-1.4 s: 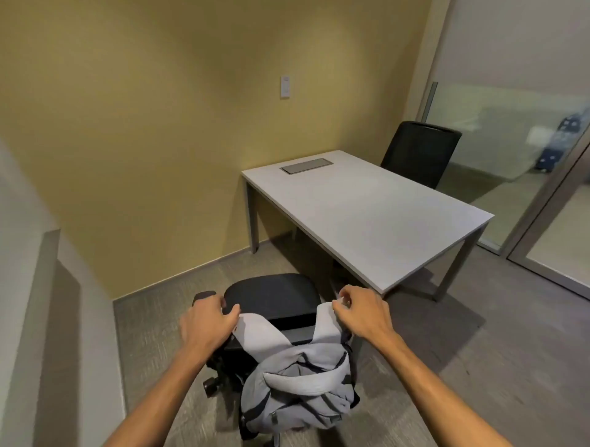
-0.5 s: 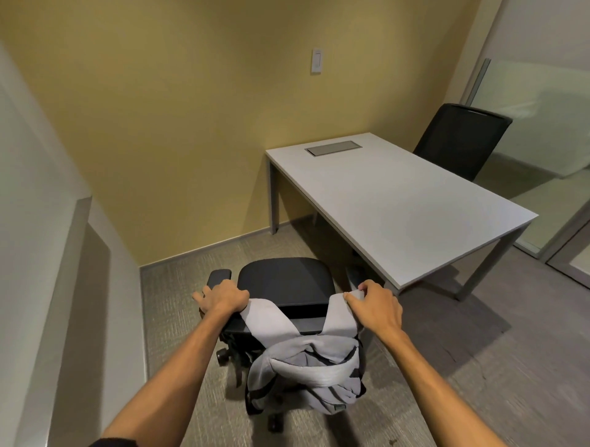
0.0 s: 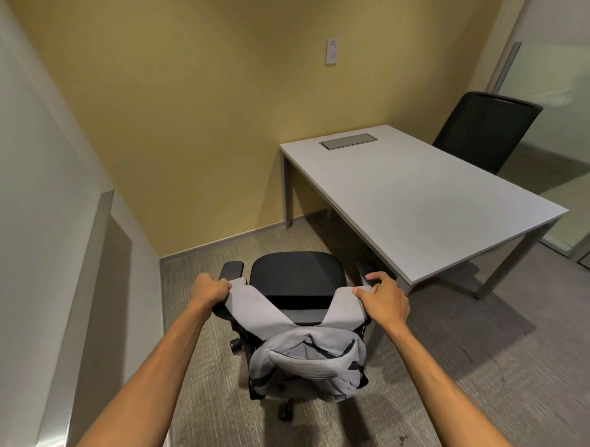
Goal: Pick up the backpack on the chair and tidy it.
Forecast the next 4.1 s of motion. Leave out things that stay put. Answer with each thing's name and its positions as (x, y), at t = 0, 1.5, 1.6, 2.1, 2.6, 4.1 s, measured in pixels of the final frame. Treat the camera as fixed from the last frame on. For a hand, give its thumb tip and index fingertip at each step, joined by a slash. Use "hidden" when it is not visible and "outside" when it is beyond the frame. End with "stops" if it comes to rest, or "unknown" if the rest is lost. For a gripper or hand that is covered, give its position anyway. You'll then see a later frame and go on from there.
gray HP backpack: (307, 358) (306, 365) (308, 365) (311, 366) (314, 366) (322, 364)
left hand: (227, 286)/(219, 292) (203, 313)/(204, 310) (203, 312)/(203, 309) (204, 311)/(203, 310) (206, 313)/(208, 310) (213, 323)/(216, 318)
right hand: (354, 289)/(368, 277) (375, 279)/(375, 295) (380, 281)/(379, 296) (378, 289)/(387, 298) (389, 296)/(392, 302) (407, 295)/(406, 298)

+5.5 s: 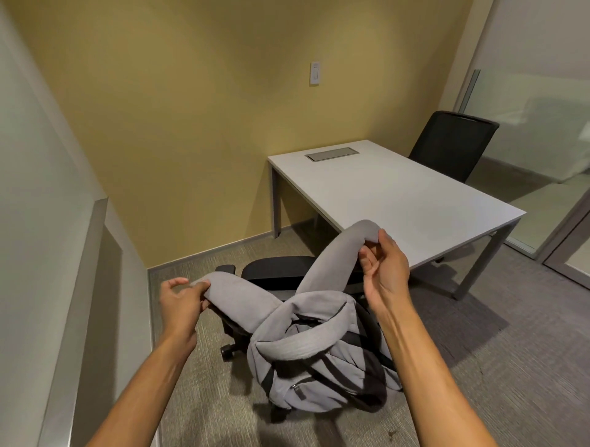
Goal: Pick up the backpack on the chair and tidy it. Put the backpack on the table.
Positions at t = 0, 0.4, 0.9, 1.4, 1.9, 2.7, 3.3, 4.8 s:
gray HP backpack: (318, 346) (324, 326) (328, 309) (315, 292) (303, 263) (330, 184) (323, 157) (240, 129)
left hand: (207, 279)/(195, 277) (280, 345)/(255, 264) (260, 258)/(267, 245) (267, 192)/(265, 205) (264, 134)/(259, 148) (268, 143)/(269, 126) (255, 95)/(251, 118) (199, 90)/(204, 98)
right hand: (378, 230)/(372, 228) (386, 187)/(377, 182) (414, 139)/(406, 138) (427, 166)/(430, 183) (372, 215)/(363, 182) (406, 81)/(398, 103) (385, 104)/(389, 91) (273, 110)/(279, 108)

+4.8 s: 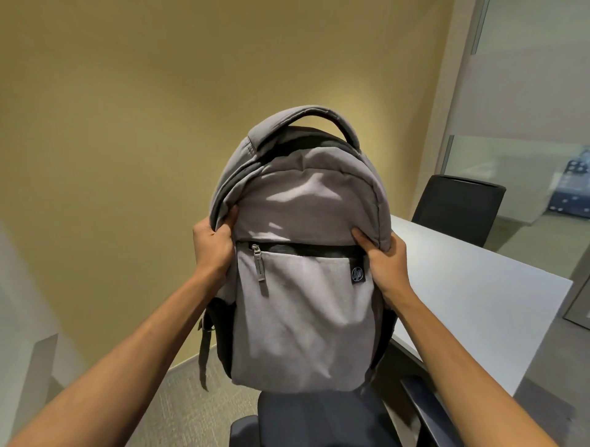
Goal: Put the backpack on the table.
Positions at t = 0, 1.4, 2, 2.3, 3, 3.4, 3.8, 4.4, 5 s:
gray HP backpack: (302, 258) (293, 220) (299, 209) (302, 210) (302, 211) (305, 218) (305, 214) (305, 212) (299, 202)
left hand: (235, 205)/(240, 215) (242, 183)/(246, 189) (261, 177)/(263, 179) (268, 182)/(268, 184) (277, 186)/(272, 190) (284, 204)/(279, 209) (286, 204)/(282, 207) (287, 204)/(279, 207) (279, 195)/(276, 193)
right hand: (354, 229)/(360, 224) (299, 183)/(308, 184) (302, 176)/(311, 182) (306, 179)/(314, 184) (306, 184)/(314, 186) (313, 193)/(319, 196) (313, 189)/(317, 192) (306, 193)/(317, 185) (304, 196)/(310, 193)

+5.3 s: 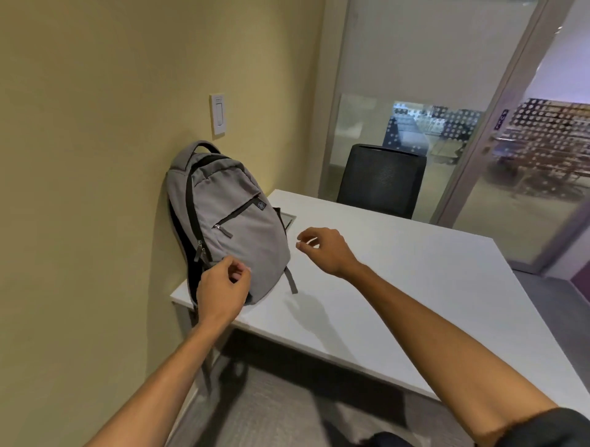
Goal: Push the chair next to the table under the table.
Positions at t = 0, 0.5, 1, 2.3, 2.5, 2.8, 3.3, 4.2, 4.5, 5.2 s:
black office chair with armrests: (387, 441) (387, 441) (387, 441) outside outside outside outside outside outside outside
left hand: (248, 268)/(246, 275) (457, 435)/(449, 432) outside unknown
right hand: (298, 242)/(299, 239) (503, 383)/(488, 372) outside outside outside outside outside outside outside outside

